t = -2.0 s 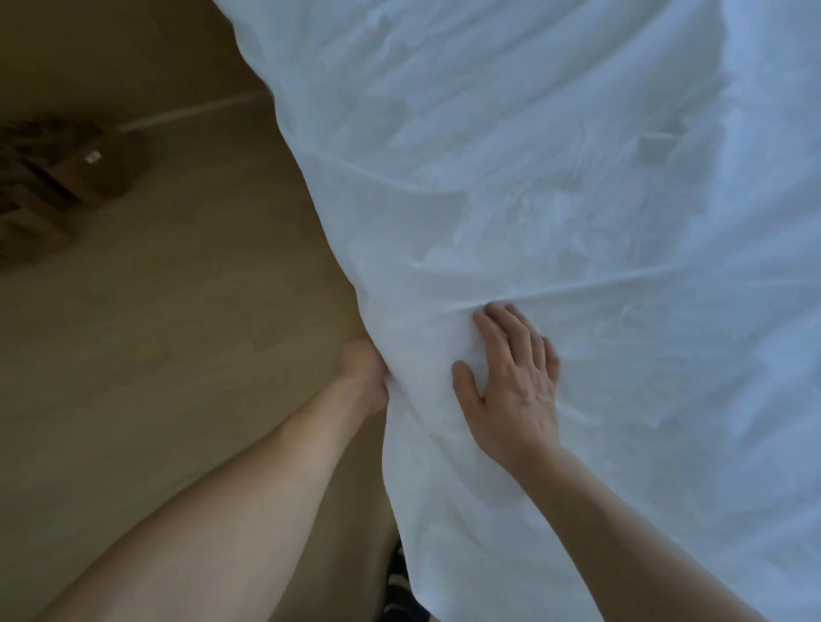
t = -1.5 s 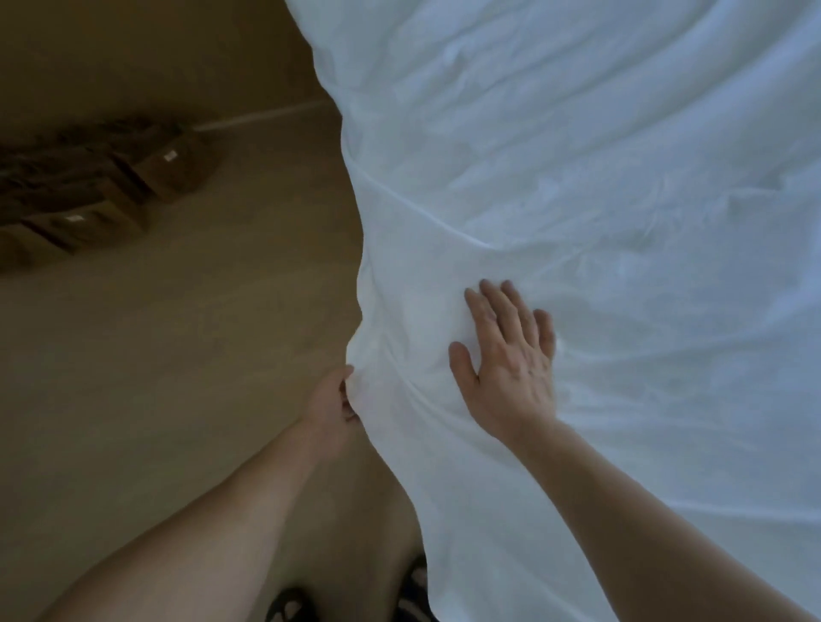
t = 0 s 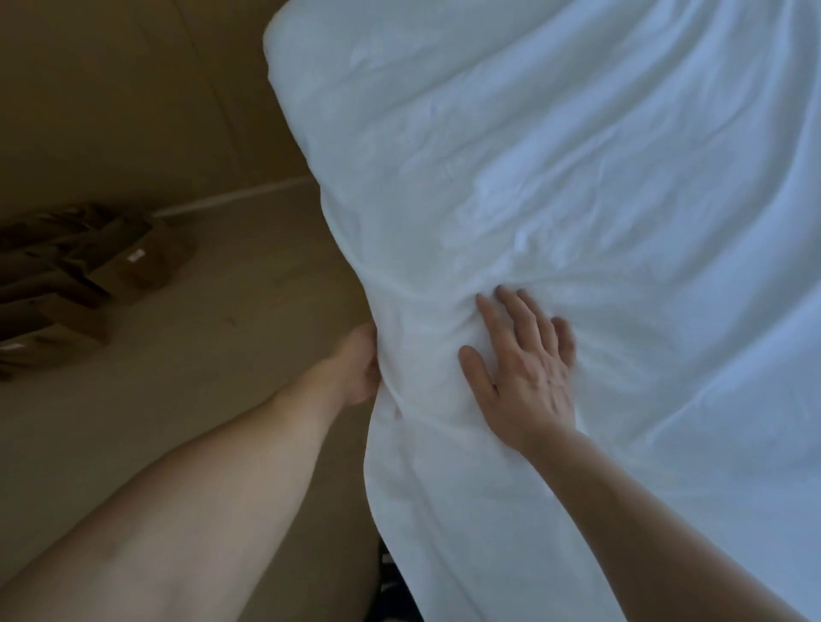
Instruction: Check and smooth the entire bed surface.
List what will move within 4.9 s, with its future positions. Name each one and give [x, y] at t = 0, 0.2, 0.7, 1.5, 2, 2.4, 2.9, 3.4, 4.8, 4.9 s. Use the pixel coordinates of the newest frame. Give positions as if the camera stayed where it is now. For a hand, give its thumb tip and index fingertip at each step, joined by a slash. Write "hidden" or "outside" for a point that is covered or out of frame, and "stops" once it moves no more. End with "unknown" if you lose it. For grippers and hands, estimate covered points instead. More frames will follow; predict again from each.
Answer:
white duvet: [603, 282] [599, 253] [547, 235] [486, 150] [484, 141] [453, 104] [444, 98] [438, 84] outside outside
left hand: [389, 318]/[410, 334] [389, 284]/[410, 298] [259, 323]/[269, 343] [333, 188]/[355, 204] [244, 224]/[252, 236] [262, 136]/[286, 148] [203, 147]/[209, 160] [231, 61]/[255, 92] [309, 6]/[302, 35] outside/[298, 28]
right hand: [470, 344]/[485, 296] [465, 300]/[477, 253] [445, 272]/[461, 229] [383, 187]/[404, 153] [378, 149]/[402, 118] [357, 141]/[384, 111] [317, 52]/[346, 35] [320, 67]/[338, 46] [360, 52]/[408, 57] [391, 69]/[449, 82]

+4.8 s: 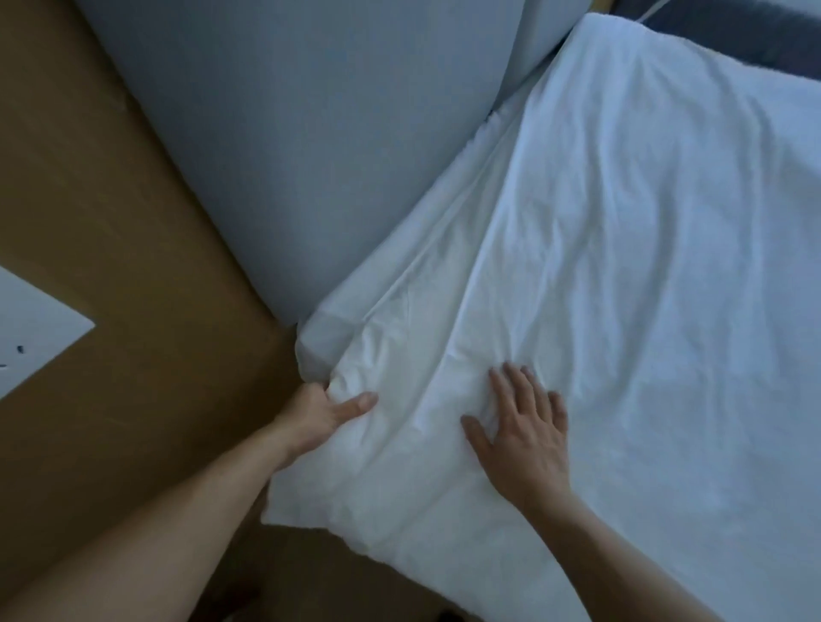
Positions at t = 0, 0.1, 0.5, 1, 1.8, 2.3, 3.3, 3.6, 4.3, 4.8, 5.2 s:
white duvet: [641, 321] [651, 331] [672, 375] [699, 390] [744, 417] [665, 397] [624, 403] [620, 440] [666, 489] [672, 488] [746, 519]
left hand: [383, 395]/[363, 401] [374, 388]/[360, 402] [365, 379]/[345, 389] [346, 369]/[330, 374] [413, 422]/[372, 405] [342, 355]/[356, 366] [301, 393]/[267, 348] [410, 406]/[404, 353] [466, 459]/[437, 404] [561, 500]/[557, 433] [662, 557]/[661, 480]
right hand: [468, 415]/[498, 374] [505, 410]/[558, 383] [541, 425]/[545, 447] [608, 456]/[601, 470] [660, 524]/[662, 546] [555, 575]/[501, 560] [495, 583]/[471, 561] outside/[586, 619] outside outside outside

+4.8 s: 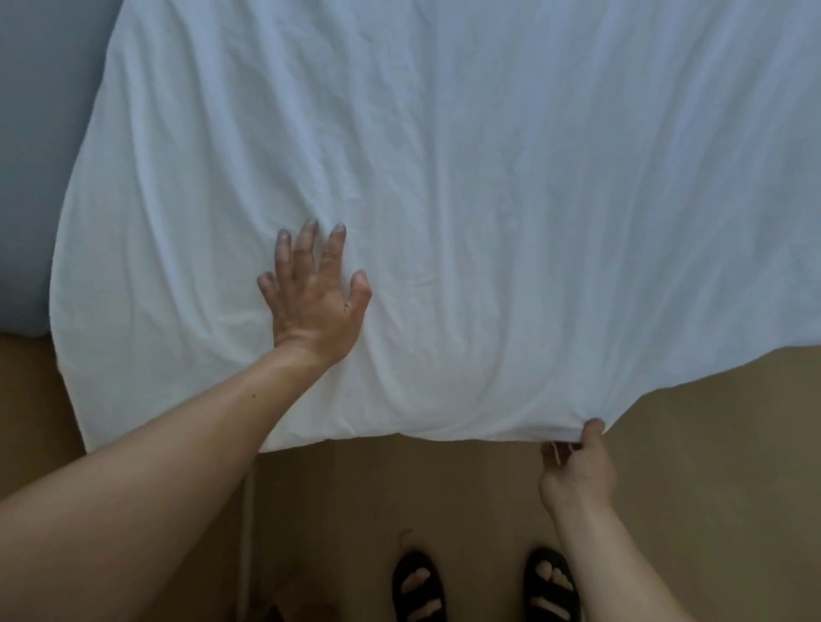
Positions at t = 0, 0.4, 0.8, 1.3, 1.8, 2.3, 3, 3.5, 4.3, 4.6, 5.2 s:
white duvet: [462, 205] [513, 181] [648, 181] [752, 167] [698, 156] [510, 127] [339, 140] outside [755, 65] [779, 93] [750, 76]
left hand: [360, 275]/[336, 230] [448, 250]/[429, 199] [589, 229]/[571, 174] [763, 220]/[751, 165] [693, 265]/[673, 214] [352, 273]/[333, 230] [142, 361]/[130, 370] [314, 58]/[305, 47] [440, 339]/[384, 321] [490, 422]/[450, 390] [551, 375]/[554, 276]
right hand: [588, 415]/[570, 406] [705, 364]/[676, 335] [784, 425]/[701, 395] [774, 370]/[789, 361] outside/[817, 452] [611, 254]/[656, 219] [336, 289]/[350, 237] [427, 74]/[396, 133] [643, 257]/[649, 265] [810, 248]/[778, 263] [768, 419]/[777, 430]

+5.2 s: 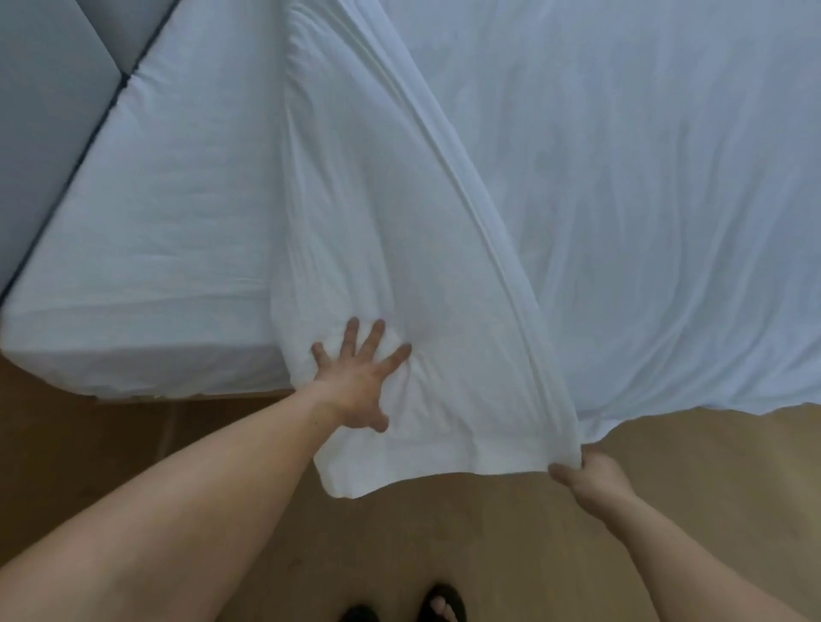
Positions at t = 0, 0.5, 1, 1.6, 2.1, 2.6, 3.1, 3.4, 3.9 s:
white duvet: [564, 212] [669, 121] stops
left hand: [392, 415]/[407, 339] [494, 287]/[489, 203] unknown
right hand: [552, 465]/[562, 475] [653, 380]/[717, 301] unknown

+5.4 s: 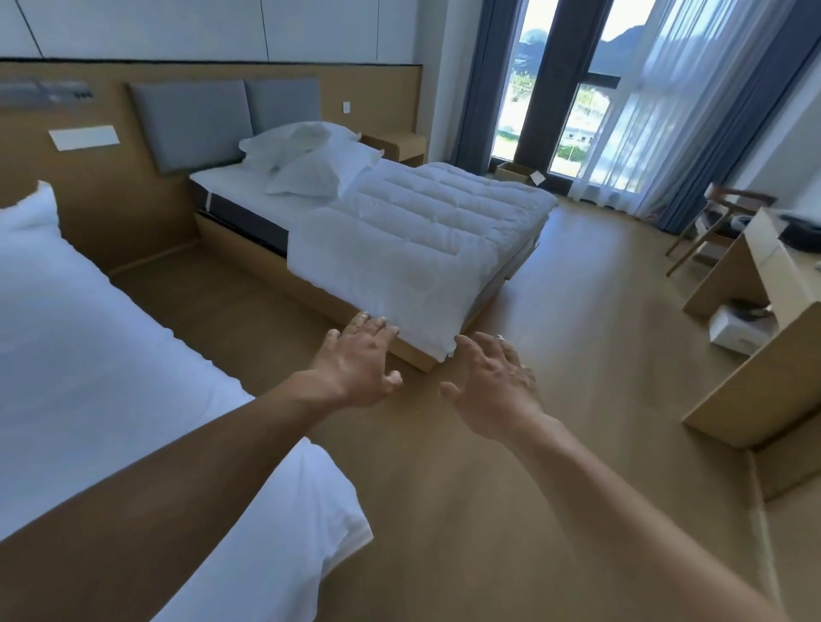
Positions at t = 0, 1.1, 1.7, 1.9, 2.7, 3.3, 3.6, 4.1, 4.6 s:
white duvet: [90, 385] [90, 385] [90, 385] [90, 385] [90, 385] [90, 385] [90, 385] outside [8, 155]
left hand: [401, 370]/[396, 319] [279, 196]/[261, 179] [198, 150]/[176, 136] [165, 147]/[139, 135] [69, 136]/[44, 128] [21, 167]/outside [14, 186]/outside [13, 195]/[18, 209] [10, 164]/[5, 171]
right hand: [440, 379]/[458, 329] [305, 189]/[298, 169] [220, 144]/[207, 128] [184, 135]/[167, 119] [83, 129]/[65, 119] [31, 164]/[11, 161] [30, 192]/[4, 191] [23, 199]/[23, 202] [32, 159]/[24, 163]

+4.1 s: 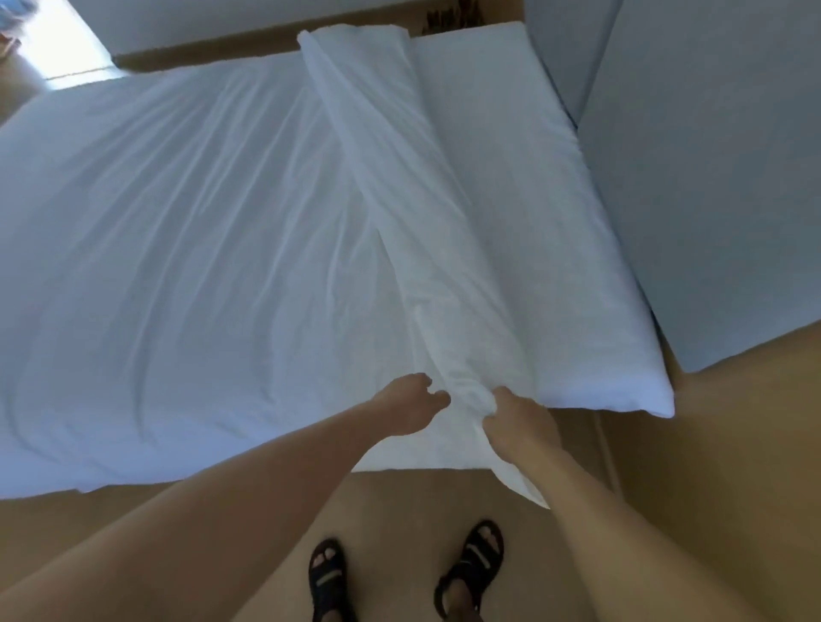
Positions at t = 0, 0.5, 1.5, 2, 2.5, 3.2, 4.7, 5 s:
white duvet: [231, 269] outside [191, 355] [215, 370] [228, 389] [244, 377] [223, 228] [233, 205]
left hand: [445, 390]/[427, 390] [240, 385]/[243, 370] [228, 445]/[221, 451] [231, 456]/[234, 466] [225, 480]/[227, 500] [280, 425]/[234, 403] [255, 243]/[247, 259] [266, 219]/[262, 242]
right hand: [495, 412]/[496, 410] [204, 445]/[199, 416] [359, 465]/[391, 447] [434, 467]/[411, 458] [434, 566]/[439, 551] [387, 477]/[418, 454] [379, 257]/[414, 269] [368, 240]/[388, 250]

